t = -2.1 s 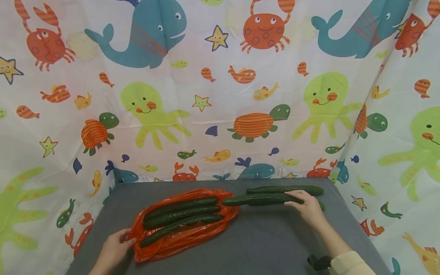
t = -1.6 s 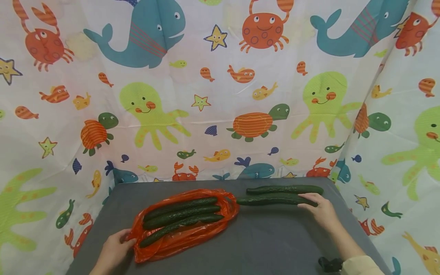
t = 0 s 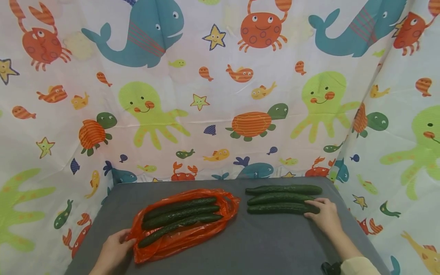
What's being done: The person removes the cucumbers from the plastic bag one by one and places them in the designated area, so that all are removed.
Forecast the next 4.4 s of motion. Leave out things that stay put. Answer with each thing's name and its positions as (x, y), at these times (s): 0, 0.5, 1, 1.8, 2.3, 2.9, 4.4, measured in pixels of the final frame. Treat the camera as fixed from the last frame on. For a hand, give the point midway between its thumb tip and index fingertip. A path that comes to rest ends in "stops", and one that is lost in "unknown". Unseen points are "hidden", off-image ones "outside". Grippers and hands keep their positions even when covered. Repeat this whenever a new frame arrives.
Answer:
right hand: (305, 208) (303, 204) (294, 193) (276, 187) (259, 186) (237, 192) (208, 209)

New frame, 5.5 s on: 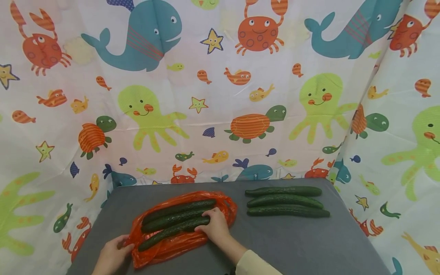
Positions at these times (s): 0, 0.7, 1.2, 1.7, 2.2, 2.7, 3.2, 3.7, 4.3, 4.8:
green cucumber: (177, 228) (177, 229) (176, 227) (176, 219) (182, 212) (193, 208) (207, 205) (225, 201) (244, 202) (260, 205)
right hand: (200, 221) (198, 222) (199, 217) (203, 209) (210, 203) (222, 200) (232, 200) (247, 197) (266, 199) (279, 203)

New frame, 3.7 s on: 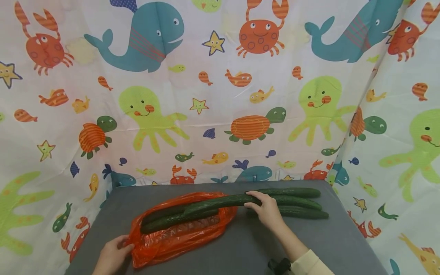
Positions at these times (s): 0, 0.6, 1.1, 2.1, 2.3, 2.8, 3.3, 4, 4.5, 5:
green cucumber: (225, 202) (244, 202) (260, 205) (284, 215) (286, 218) (288, 218) stops
right hand: (246, 198) (265, 200) (278, 204) (301, 215) (304, 215) (304, 219) (304, 219) (293, 203) (274, 196) (255, 192)

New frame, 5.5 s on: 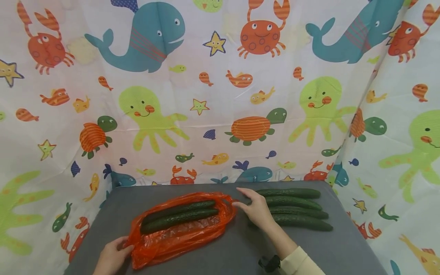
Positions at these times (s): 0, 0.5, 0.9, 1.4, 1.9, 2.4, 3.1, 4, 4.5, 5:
green cucumber: (178, 218) (178, 218) (178, 218) (178, 220) (177, 225) (177, 227) (178, 221) (194, 208) (213, 204) (232, 204)
right hand: (236, 195) (220, 197) (206, 203) (201, 212) (200, 218) (196, 220) (199, 213) (216, 200) (236, 199) (253, 201)

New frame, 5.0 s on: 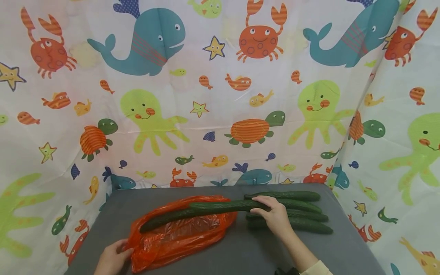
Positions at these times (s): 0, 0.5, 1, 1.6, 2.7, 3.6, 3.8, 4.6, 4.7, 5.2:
green cucumber: (232, 206) (251, 211) (268, 216) (281, 226) (287, 236) stops
right hand: (253, 203) (273, 208) (289, 215) (301, 226) (308, 226) (286, 211) (280, 208) (249, 205) (245, 205) (231, 207)

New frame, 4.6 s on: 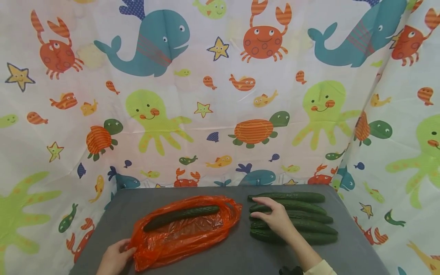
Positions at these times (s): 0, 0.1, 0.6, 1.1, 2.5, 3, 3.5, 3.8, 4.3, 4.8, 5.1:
green cucumber: (180, 215) (180, 215) (180, 215) (180, 215) (181, 214) (180, 216) (179, 219) (180, 217) (190, 213) (201, 213) (212, 212)
right hand: (253, 205) (249, 205) (235, 207) (226, 207) (204, 210) (202, 211) (203, 211) (206, 211) (217, 208) (228, 208) (238, 209)

